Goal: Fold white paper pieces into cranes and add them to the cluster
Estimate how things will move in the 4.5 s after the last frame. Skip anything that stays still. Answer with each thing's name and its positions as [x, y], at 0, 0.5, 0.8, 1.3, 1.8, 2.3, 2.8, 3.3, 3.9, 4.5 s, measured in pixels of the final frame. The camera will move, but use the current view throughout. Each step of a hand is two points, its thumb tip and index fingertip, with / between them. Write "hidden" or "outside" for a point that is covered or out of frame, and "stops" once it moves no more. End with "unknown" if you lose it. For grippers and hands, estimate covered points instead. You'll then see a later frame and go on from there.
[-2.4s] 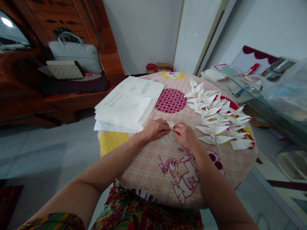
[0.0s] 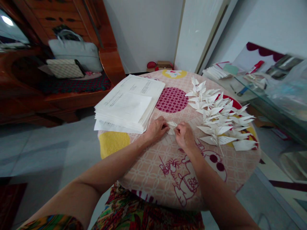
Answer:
left hand: [169, 127]/[168, 129] [168, 128]/[166, 129] [168, 127]/[166, 129] [169, 128]/[166, 128] [170, 128]/[166, 128] [169, 128]/[166, 128] [162, 128]/[164, 127] [169, 129]/[174, 121] [170, 129]/[173, 123] [168, 129]/[174, 119]
right hand: [176, 129]/[175, 134] [176, 129]/[175, 133] [177, 129]/[175, 133] [177, 129]/[176, 133] [177, 131]/[175, 132] [177, 131]/[175, 131] [179, 132]/[175, 132] [179, 131]/[175, 132] [179, 125]/[176, 126] [174, 125]/[176, 129]

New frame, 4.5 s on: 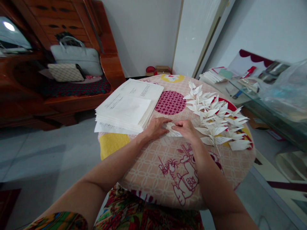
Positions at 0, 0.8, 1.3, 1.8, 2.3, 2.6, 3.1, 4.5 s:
left hand: [167, 131]/[172, 121] [169, 125]/[169, 127] [167, 129]/[167, 129] [164, 135]/[166, 137] [164, 134]/[165, 136] [164, 131]/[164, 134] stops
right hand: [172, 127]/[174, 130] [173, 128]/[171, 128] [174, 131]/[170, 134] [172, 138]/[171, 141] [173, 137]/[171, 141] [173, 134]/[172, 139] [172, 133]/[172, 136] [172, 133]/[172, 136]

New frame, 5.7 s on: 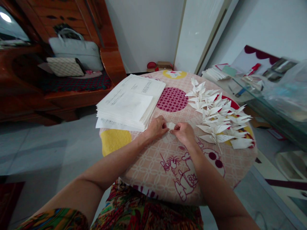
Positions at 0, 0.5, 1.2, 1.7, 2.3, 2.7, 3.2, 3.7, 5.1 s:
left hand: [166, 128]/[165, 130] [165, 129]/[165, 128] [169, 130]/[166, 126] [168, 130]/[167, 126] [168, 131]/[170, 119] [170, 126]/[161, 102] [170, 122]/[167, 112] [170, 126]/[172, 115] [170, 139]/[171, 135]
right hand: [172, 131]/[174, 132] [171, 131]/[174, 132] [173, 131]/[174, 132] [186, 134]/[182, 134] [174, 125]/[173, 125] [174, 125]/[175, 123] [170, 126]/[171, 124] [175, 123]/[176, 129] [174, 138]/[173, 139]

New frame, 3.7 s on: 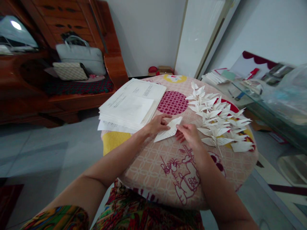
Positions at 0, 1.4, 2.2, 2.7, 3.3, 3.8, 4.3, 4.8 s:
folded white paper piece: [169, 129] [171, 135] [172, 133] stops
left hand: [170, 129]/[172, 118] [170, 141]/[172, 137] [168, 134]/[167, 138] [167, 134]/[166, 137] [167, 134]/[166, 137] [167, 135]/[172, 137] stops
right hand: [176, 126]/[177, 132] [174, 140]/[173, 142] [176, 135]/[176, 139] [176, 134]/[175, 138] [177, 135]/[175, 138] [177, 135]/[176, 137] [179, 136]/[174, 136] [174, 137]/[174, 136]

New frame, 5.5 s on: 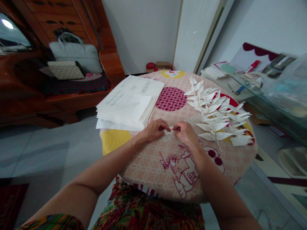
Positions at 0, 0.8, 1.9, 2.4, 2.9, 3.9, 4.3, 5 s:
folded white paper piece: [170, 130] [171, 130] [174, 118] [174, 120] [173, 126] [171, 128] stops
left hand: [161, 133]/[170, 132] [162, 133]/[168, 133] [177, 122]/[170, 122] [177, 122]/[171, 125] [176, 126]/[167, 128] [173, 131]/[165, 130] stops
right hand: [175, 133]/[173, 131] [179, 133]/[173, 131] [175, 123]/[176, 128] [176, 123]/[177, 127] [179, 119]/[179, 126] [184, 122]/[184, 118] stops

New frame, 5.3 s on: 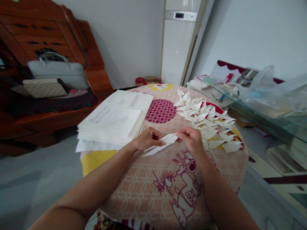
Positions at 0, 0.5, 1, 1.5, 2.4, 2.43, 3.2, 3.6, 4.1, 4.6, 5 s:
folded white paper piece: [163, 143] [162, 144] [163, 145] [162, 143] [167, 138] [167, 138] [169, 133] stops
left hand: [165, 145]/[157, 145] [167, 147]/[158, 146] [167, 147]/[161, 147] [167, 145]/[161, 145] [169, 133]/[168, 141] [169, 134]/[168, 141] [168, 134]/[164, 130] [167, 134]/[165, 131] [166, 134]/[165, 131] [169, 134]/[166, 135] [166, 134]/[164, 136]
right hand: [176, 133]/[177, 135] [176, 132]/[178, 136] [177, 131]/[180, 136] [177, 130]/[176, 133] [170, 134]/[171, 138] [170, 133]/[171, 138] [169, 133]/[171, 137] [169, 133]/[171, 137] [169, 133]/[172, 137] [169, 133]/[170, 137] [169, 134]/[169, 137]

